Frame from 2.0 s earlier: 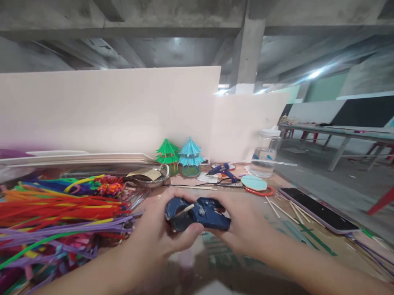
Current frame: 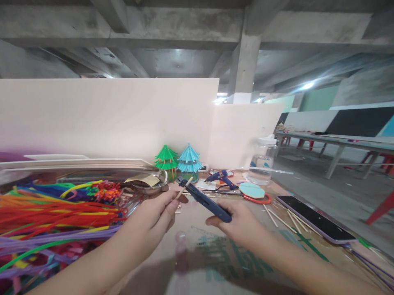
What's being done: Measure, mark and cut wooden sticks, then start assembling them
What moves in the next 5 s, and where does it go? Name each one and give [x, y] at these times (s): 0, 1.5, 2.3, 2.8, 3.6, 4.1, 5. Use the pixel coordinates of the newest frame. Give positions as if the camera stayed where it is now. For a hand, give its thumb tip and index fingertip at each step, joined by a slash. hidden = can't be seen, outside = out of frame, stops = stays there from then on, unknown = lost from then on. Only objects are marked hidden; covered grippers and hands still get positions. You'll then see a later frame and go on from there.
blue cutting pliers: [206, 201] [205, 204] [215, 190] [215, 206] [227, 208] stops
long wooden stick: [182, 191] [184, 198] [185, 200] [165, 219] [192, 244] [262, 179] [226, 200]
yellow sandpaper sheet: [143, 180] [143, 180] [143, 180] [143, 180] [143, 180] [147, 181] [225, 275]
left hand: [178, 199]/[181, 211] [178, 207]/[180, 224] [185, 202]/[190, 212] [178, 192]/[183, 187] [200, 222]/[196, 235] [140, 173]/[145, 174] [200, 292]/[220, 291]
right hand: [204, 220]/[211, 222] [202, 219]/[204, 219] [210, 202]/[213, 205] [222, 218]/[225, 200] [204, 239]/[185, 220] [219, 194]/[216, 213] [214, 230]/[220, 235]

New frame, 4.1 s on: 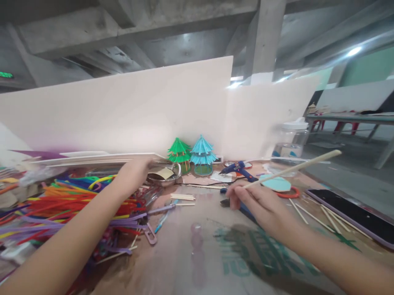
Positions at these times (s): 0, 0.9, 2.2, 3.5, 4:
long wooden stick: [289, 170] [242, 191] [236, 201] [241, 215] [232, 195]
yellow sandpaper sheet: [160, 173] [243, 268] [241, 267] [238, 274] [239, 273]
left hand: [153, 165]/[158, 166] [217, 282]/[238, 283] [221, 287]/[239, 289] [222, 240]/[227, 258] [223, 273]/[226, 235]
right hand: [235, 186]/[232, 206] [230, 223]/[237, 229] [235, 244]/[238, 251] [230, 229]/[226, 232] [229, 212]/[227, 225]

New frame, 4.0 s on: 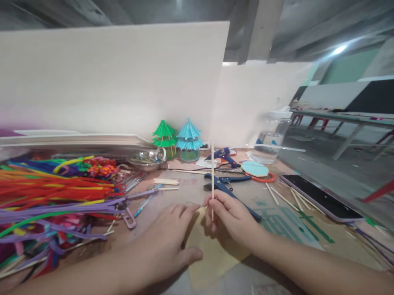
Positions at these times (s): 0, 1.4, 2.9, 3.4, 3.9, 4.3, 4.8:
long wooden stick: [212, 180] [205, 215] [199, 212] [199, 212] [199, 212] [192, 199] [201, 203]
yellow sandpaper sheet: [212, 250] [146, 161] stops
purple pen: hidden hidden [197, 182] [249, 165] [255, 169] [229, 177] [229, 185]
left hand: [198, 251]/[203, 217] [193, 233]/[199, 233] [189, 198]/[193, 206] [188, 210]/[191, 204] [182, 215]/[181, 219] [182, 212]/[177, 224] [201, 217]/[194, 233]
right hand: [208, 196]/[205, 208] [230, 171]/[229, 176] [202, 147]/[201, 169] [261, 113]/[268, 137] [259, 113]/[251, 128] [245, 159]/[212, 155] [206, 186]/[221, 189]

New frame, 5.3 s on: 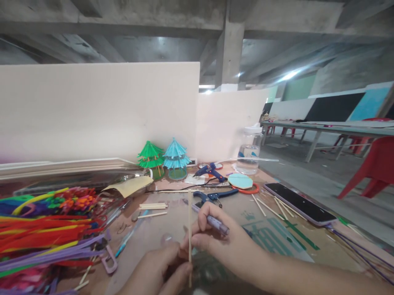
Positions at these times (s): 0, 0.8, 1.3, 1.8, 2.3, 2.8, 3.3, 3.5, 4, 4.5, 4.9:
long wooden stick: [190, 234] [196, 236] [204, 251] [204, 251] [204, 251] [204, 252] [204, 252] [204, 251] [207, 243] [207, 229] [205, 237]
purple pen: [211, 219] [206, 221] [214, 237] [213, 239] [212, 242] [212, 242] [212, 242] [212, 242] [215, 226] [218, 214] [216, 225]
clear plastic triangle ruler: hidden [193, 261] [200, 274] [201, 271] [202, 271] [202, 270] [202, 270] [202, 270] [202, 262] [201, 242] [206, 252]
left hand: [194, 265]/[193, 280] [168, 288]/[194, 273] outside/[194, 273] outside/[195, 277] outside/[196, 277] outside/[194, 283] outside/[195, 285] [177, 294]/[189, 290] [193, 263]/[192, 262] [197, 239]/[195, 246] [200, 259]/[206, 257]
right hand: [186, 241]/[204, 231] [209, 240]/[206, 245] [218, 250]/[200, 253] unknown

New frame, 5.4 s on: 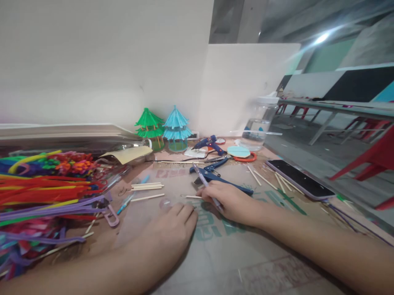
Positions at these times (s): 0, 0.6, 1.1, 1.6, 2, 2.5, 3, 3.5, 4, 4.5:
long wooden stick: [197, 197] [204, 188] [204, 188] [204, 186] [203, 186] [202, 185] [200, 189] [197, 198] [195, 200] [193, 200]
purple pen: [208, 187] [216, 179] [217, 180] [216, 179] [215, 179] [213, 183] [212, 183] [208, 190] [206, 195] [206, 196]
left hand: [181, 220]/[194, 220] [189, 209]/[195, 213] [185, 208]/[192, 201] [186, 204]/[193, 198] [185, 205]/[192, 197] unknown
right hand: [213, 202]/[207, 206] [212, 194]/[210, 196] [217, 194]/[214, 198] [220, 194]/[214, 198] [218, 193]/[213, 198] [216, 193]/[213, 198] [214, 194]/[210, 200] [208, 202]/[205, 209] [208, 205]/[200, 212] [206, 206]/[201, 215]

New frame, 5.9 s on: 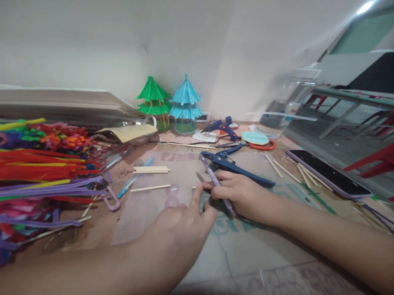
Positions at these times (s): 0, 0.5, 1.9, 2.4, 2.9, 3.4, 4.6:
long wooden stick: [203, 188] [207, 186] [209, 187] [205, 188] [206, 187] [218, 185] [210, 187]
purple pen: [218, 185] [224, 177] [230, 183] [229, 187] [227, 186] [276, 188] [252, 201]
left hand: [188, 218]/[202, 209] [186, 215]/[203, 209] [185, 219]/[203, 209] [201, 216]/[209, 208] [195, 218]/[213, 197] [193, 213]/[215, 194] [198, 217]/[216, 197]
right hand: [215, 198]/[210, 206] [219, 191]/[212, 194] [226, 192]/[214, 192] [224, 196]/[209, 195] [223, 196]/[208, 195] [243, 179]/[227, 181] [221, 184]/[214, 191]

